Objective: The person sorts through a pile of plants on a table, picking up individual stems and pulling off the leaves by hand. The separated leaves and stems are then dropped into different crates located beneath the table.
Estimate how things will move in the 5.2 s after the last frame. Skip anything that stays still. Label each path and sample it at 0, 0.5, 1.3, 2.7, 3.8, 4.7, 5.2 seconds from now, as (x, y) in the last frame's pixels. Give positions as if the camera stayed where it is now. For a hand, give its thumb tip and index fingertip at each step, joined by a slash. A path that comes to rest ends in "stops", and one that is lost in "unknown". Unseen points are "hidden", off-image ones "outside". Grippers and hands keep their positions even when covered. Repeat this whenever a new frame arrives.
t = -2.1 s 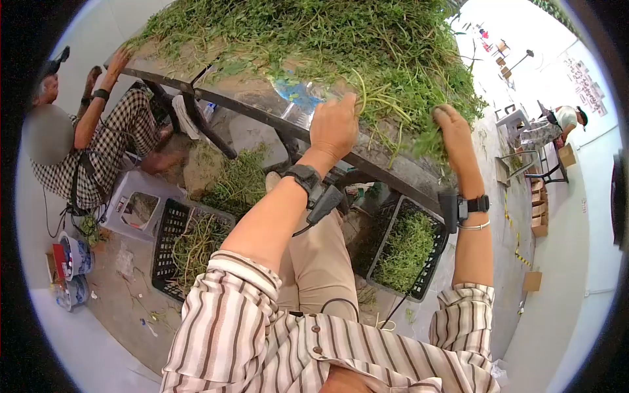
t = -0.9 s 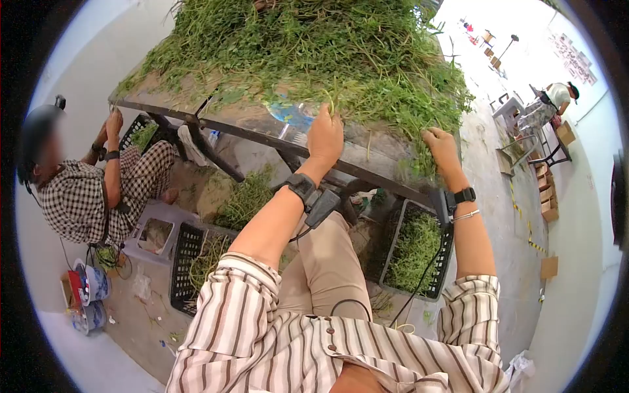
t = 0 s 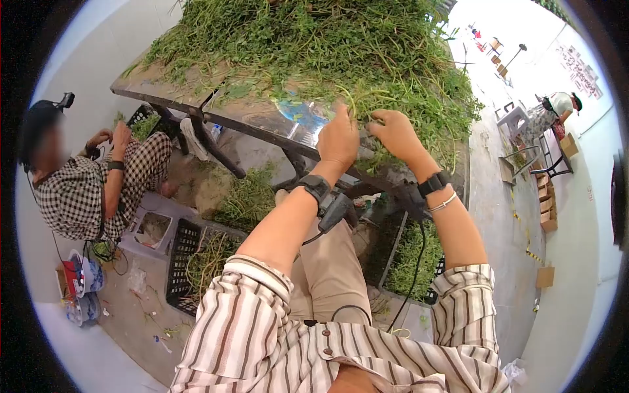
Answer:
pale green plant stem: (356, 106) (355, 101) (354, 101) (358, 98) (358, 94) (359, 94) (353, 94)
bunch of plucked green leaves: (378, 157) (377, 154) (382, 141) (377, 127) (389, 122) (388, 124) (439, 92)
right hand: (371, 126)/(372, 118) (372, 123)/(371, 117) (392, 118)/(390, 110) (381, 101)/(379, 96) (392, 94)/(389, 85) (395, 103)/(399, 102) (444, 89)/(442, 73)

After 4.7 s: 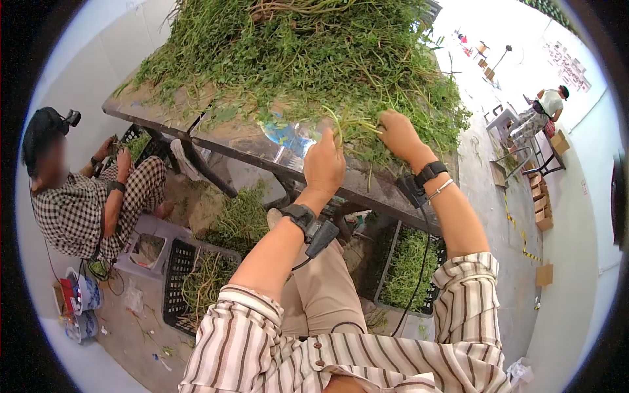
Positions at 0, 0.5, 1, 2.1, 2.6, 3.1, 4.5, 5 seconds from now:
pale green plant stem: (344, 122) (338, 124) (332, 128) (281, 134) (176, 260) hidden hidden hidden
bunch of plucked green leaves: (374, 150) (424, 115) (480, 140) (437, 187) (442, 192) (442, 191) (443, 192) (455, 173)
thin green plant stem: hidden hidden hidden hidden hidden hidden (370, 156) (354, 147)
left hand: (338, 142)/(333, 138) (340, 138)/(334, 135) (334, 143)/(329, 137) (287, 142)/(298, 146) (188, 272)/(180, 261) (233, 236)/(233, 233) (350, 137)/(343, 138) (336, 130)/(332, 132)
right hand: (380, 128)/(384, 126) (429, 111)/(427, 94) (477, 151)/(473, 135) (438, 196)/(435, 189) (433, 204)/(434, 196) (433, 195)/(429, 199) (430, 209)/(433, 195) (457, 165)/(456, 155)

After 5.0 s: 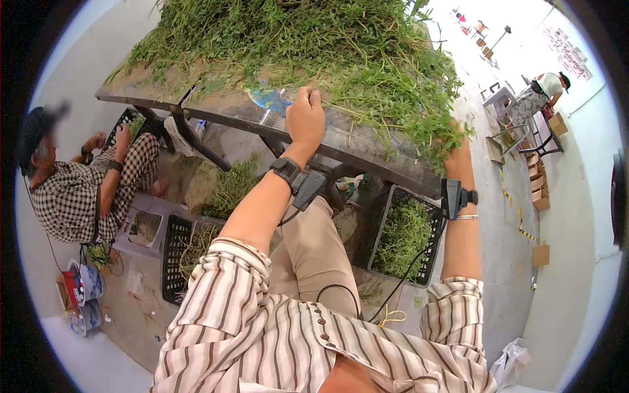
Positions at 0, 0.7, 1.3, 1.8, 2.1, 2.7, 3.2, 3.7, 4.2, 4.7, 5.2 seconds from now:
bunch of plucked green leaves: (439, 136) (348, 133) (343, 133) (399, 133) (370, 138) (364, 144) (374, 134) (361, 144) (388, 137) (369, 149) (370, 153)
thin green plant stem: (336, 108) (327, 95) (327, 97) (341, 114) (342, 111) (337, 112) (340, 111) stops
right hand: (441, 127)/(441, 118) (337, 105)/(338, 103) (333, 105)/(342, 105) (395, 100)/(399, 99) (371, 116)/(375, 107) (358, 120)/(368, 121) (381, 112)/(382, 100) (364, 123)/(364, 115) (393, 113)/(393, 108) (377, 128)/(378, 121) (374, 131)/(378, 125)

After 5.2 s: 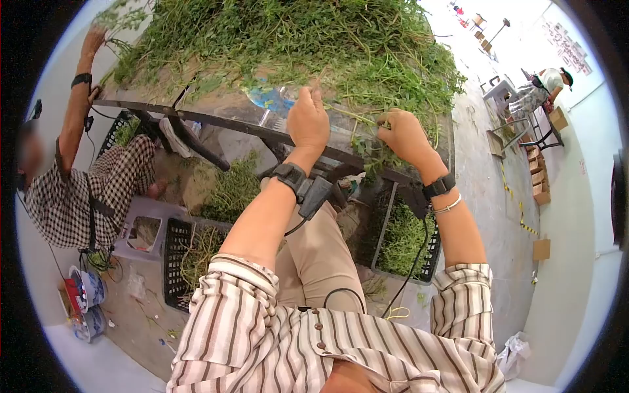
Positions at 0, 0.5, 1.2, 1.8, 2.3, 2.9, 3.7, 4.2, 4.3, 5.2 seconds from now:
bunch of plucked green leaves: (375, 154) (394, 127) (456, 119) (441, 139) (427, 143) (431, 147) (438, 145) (437, 147) (436, 147) (406, 122)
thin green plant stem: (346, 114) (342, 109) (346, 119) (296, 105) (174, 263) hidden hidden hidden hidden hidden
curved green plant stem: hidden hidden hidden hidden hidden (391, 127) (405, 131) (382, 99) (360, 89) (363, 85)
left hand: (317, 91)/(312, 97) (316, 88)/(310, 96) (317, 89)/(313, 98) (287, 99)/(293, 103) (172, 267)/(174, 274) (275, 188)/(279, 183) (417, 138)/(409, 147) (375, 114)/(371, 116) (353, 97)/(350, 99) (343, 96)/(340, 92)
right hand: (380, 131)/(383, 125) (398, 103)/(396, 103) (452, 128)/(450, 116) (430, 152)/(435, 138) (434, 161)/(432, 149) (441, 149)/(434, 141) (440, 144)/(436, 130) (437, 155)/(434, 145) (440, 154)/(439, 144) (403, 90)/(396, 82)

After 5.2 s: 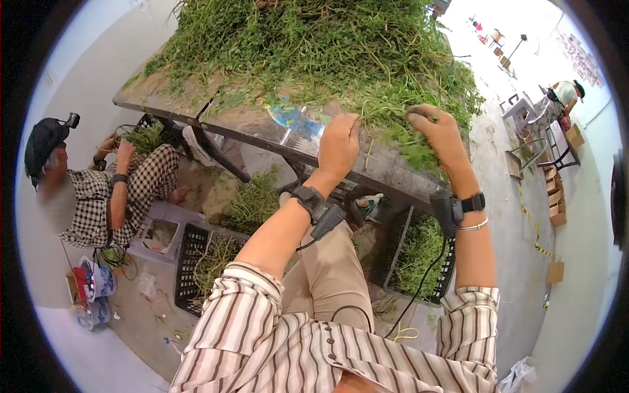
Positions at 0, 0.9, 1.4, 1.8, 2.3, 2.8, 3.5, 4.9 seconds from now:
bunch of plucked green leaves: (417, 150) (393, 134) (385, 137) (385, 140) (385, 140) (422, 128) (397, 149) (403, 133)
right hand: (415, 119)/(409, 110) (401, 105)/(405, 103) (382, 110)/(374, 97) (383, 111)/(386, 110) (387, 110)/(389, 113) (431, 100)/(426, 106) (404, 118)/(401, 104) (410, 108)/(406, 104)

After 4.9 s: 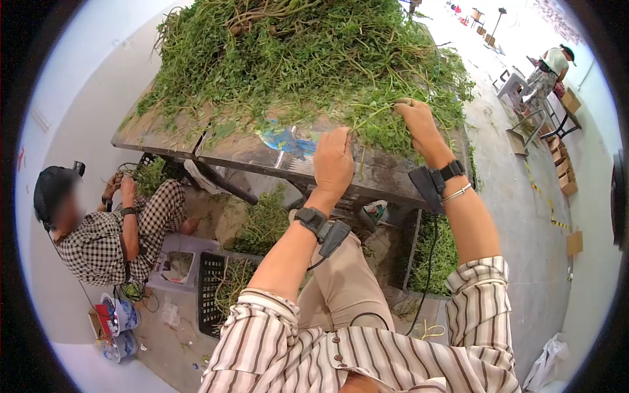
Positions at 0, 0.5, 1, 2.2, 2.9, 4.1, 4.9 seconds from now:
bunch of plucked green leaves: (395, 136) (447, 126) (491, 212) hidden hidden hidden hidden
curved green plant stem: (371, 115) (362, 114) (347, 120) (355, 115) (215, 217) hidden hidden
leafy green sprig: hidden hidden hidden hidden hidden (425, 143) (378, 107)
left hand: (350, 135)/(348, 131) (340, 137)/(338, 128) (337, 134)/(334, 129) (338, 133)/(335, 132) (212, 242)/(218, 241) (418, 175)/(421, 161) (347, 93)/(346, 91)
right hand: (397, 109)/(393, 106) (447, 121)/(450, 103) (493, 202)/(496, 185) (489, 208)/(485, 213) (450, 177)/(452, 179) (452, 181)/(454, 188) (450, 179)/(452, 185)

